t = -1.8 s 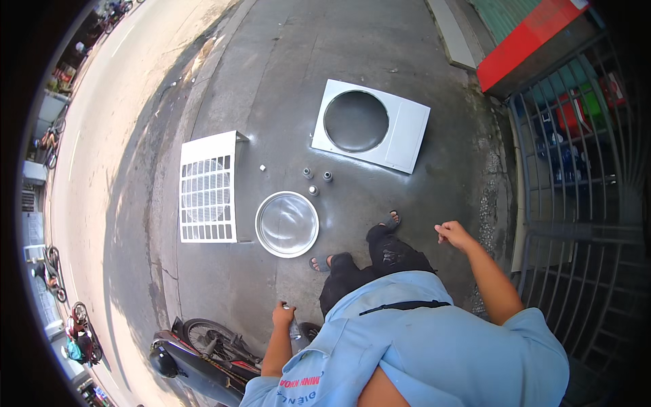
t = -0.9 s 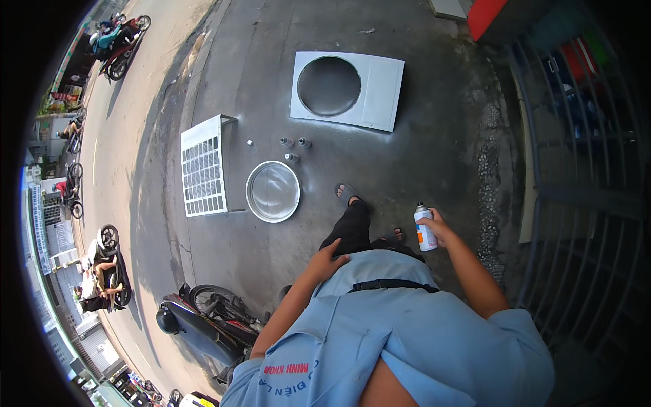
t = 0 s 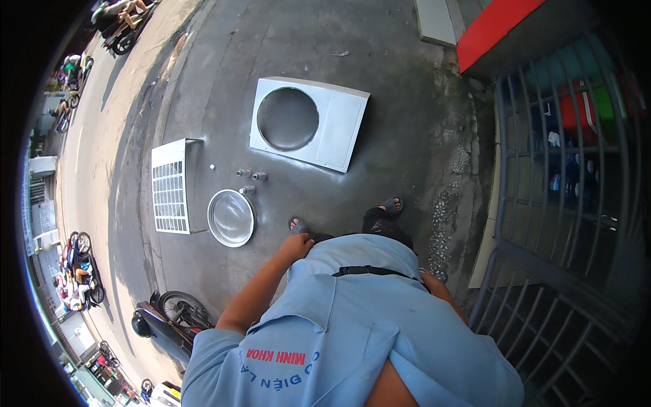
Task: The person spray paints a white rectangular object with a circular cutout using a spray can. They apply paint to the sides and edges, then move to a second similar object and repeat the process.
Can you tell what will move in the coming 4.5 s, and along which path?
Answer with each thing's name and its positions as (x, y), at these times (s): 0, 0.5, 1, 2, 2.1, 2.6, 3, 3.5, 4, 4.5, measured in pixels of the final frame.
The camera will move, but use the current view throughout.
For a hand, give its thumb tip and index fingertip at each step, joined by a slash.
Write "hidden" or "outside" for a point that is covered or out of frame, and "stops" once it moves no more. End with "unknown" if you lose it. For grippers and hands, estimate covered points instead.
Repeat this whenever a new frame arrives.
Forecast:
white spray paint can with orange and blue label: (442, 246) (488, 160) (485, 123) (401, 65) (378, 71) (346, 87) (331, 107) (333, 98) (326, 110) (329, 101)
left hand: (315, 241)/(309, 244) (355, 198)/(352, 196) (378, 153)/(370, 151) (426, 96)/(427, 104) (415, 92)/(414, 101) (406, 84)/(406, 92) (407, 81)/(407, 90) stops
right hand: (415, 272)/(421, 266) (480, 141)/(486, 137) (469, 110)/(455, 108) (395, 68)/(382, 67) (376, 76)/(364, 73) (348, 93)/(337, 95) (333, 114)/(320, 117) (334, 103)/(323, 107) (329, 117)/(317, 121) (331, 108)/(319, 112)

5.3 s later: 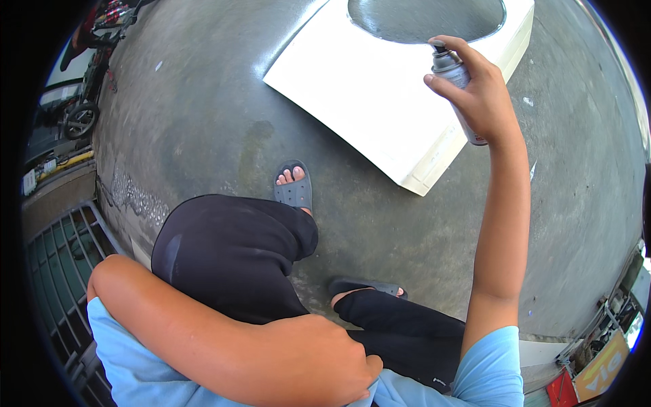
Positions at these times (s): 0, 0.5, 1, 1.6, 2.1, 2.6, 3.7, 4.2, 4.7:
white spray paint can with orange and blue label: (458, 90) (501, 209) (466, 260) (504, 225) (479, 243) (499, 229) (495, 241) (462, 251) (467, 246)
left hand: (366, 397)/(344, 370) (353, 373)/(326, 347) (346, 355)/(325, 330) (334, 340)/(319, 320) (339, 335)/(321, 315) (337, 334)/(320, 313) (336, 325)/(324, 310) stops
right hand: (429, 79)/(434, 43) (479, 205)/(503, 180) (442, 270)/(459, 247) (487, 219)/(510, 202) (462, 247)/(479, 224) (482, 227)/(504, 207) (476, 240)/(500, 222) (445, 257)/(459, 236) (449, 251)/(464, 233)

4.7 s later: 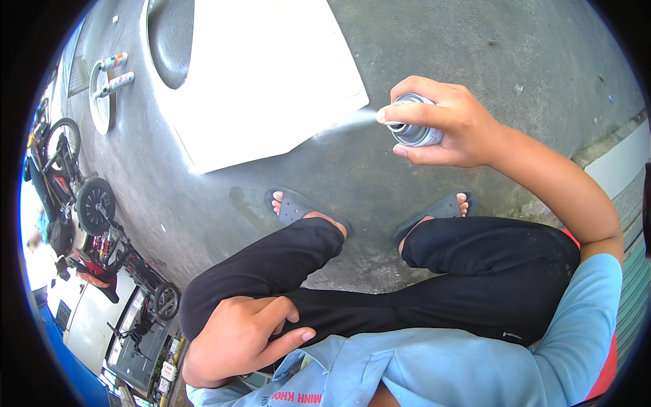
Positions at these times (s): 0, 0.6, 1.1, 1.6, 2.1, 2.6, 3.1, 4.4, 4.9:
white spray paint can with orange and blue label: (415, 122) (440, 110) (415, 134) (433, 101) (424, 53) (408, 73) (422, 53) (460, 89) (463, 90)
left hand: (311, 334)/(288, 326) (308, 333)/(286, 322) (309, 334)/(288, 323) (309, 340)/(289, 330) (307, 334)/(287, 325) (306, 330)/(285, 318) (304, 331)/(284, 320) outside outside
right hand: (404, 147)/(382, 119) (433, 126)/(415, 104) (407, 155)/(385, 139) (424, 112)/(407, 84) (400, 66)/(388, 30) (394, 94)/(375, 53) (396, 65)/(385, 28) (442, 86)/(432, 55) (434, 82)/(425, 50)

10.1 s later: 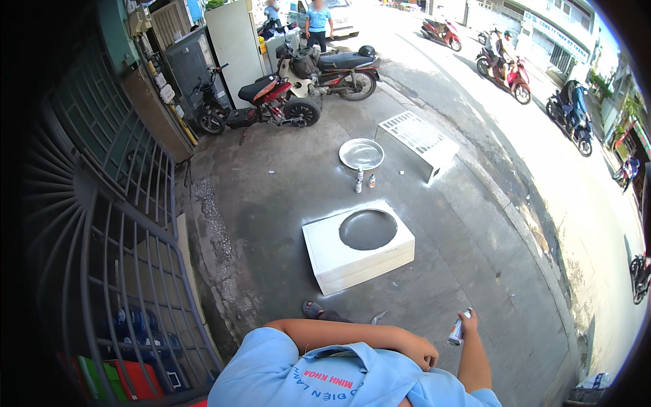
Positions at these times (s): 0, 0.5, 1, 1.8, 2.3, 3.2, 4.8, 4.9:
white spray paint can with orange and blue label: (460, 328) hidden hidden (410, 373) (443, 395) (433, 395) hidden hidden
left hand: (426, 372)/(427, 368) (424, 382)/(429, 380) (395, 401)/(404, 404) (346, 379)/(353, 374) outside/(396, 403) outside/(434, 405) (518, 366)/(512, 364) (520, 363)/(514, 362)
right hand: (456, 314)/(467, 308) (419, 355)/(429, 349) (400, 357)/(412, 351) (401, 363)/(416, 354) (438, 385)/(449, 378) (425, 393)/(435, 386) (495, 353)/(503, 349) (498, 352)/(505, 348)

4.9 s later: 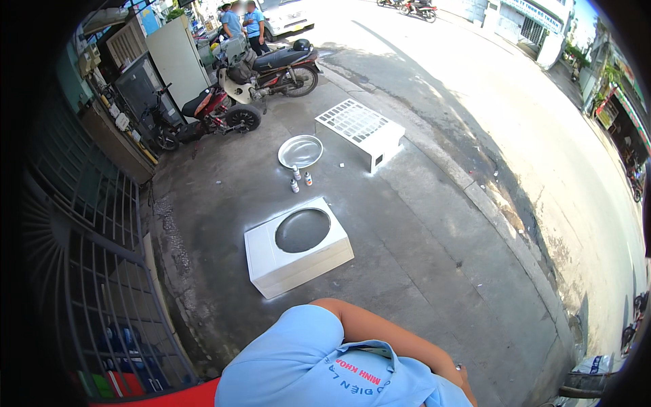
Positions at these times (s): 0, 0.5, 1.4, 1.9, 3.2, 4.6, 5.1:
white spray paint can with orange and blue label: hidden (439, 326) (472, 281) (452, 253) (419, 336) (401, 346) (307, 329)
left hand: (440, 398)/(436, 392) (438, 331)/(442, 337) (443, 280)/(444, 281) (394, 316)/(392, 326) (333, 329)/(329, 330) (302, 376)/(297, 379) (282, 399)/(278, 401)
right hand: (451, 362)/(462, 356) (434, 312)/(445, 305) (458, 278)/(459, 267) (437, 248)/(439, 243) (396, 323)/(395, 320) (385, 336)/(395, 330) (293, 325)/(301, 312)

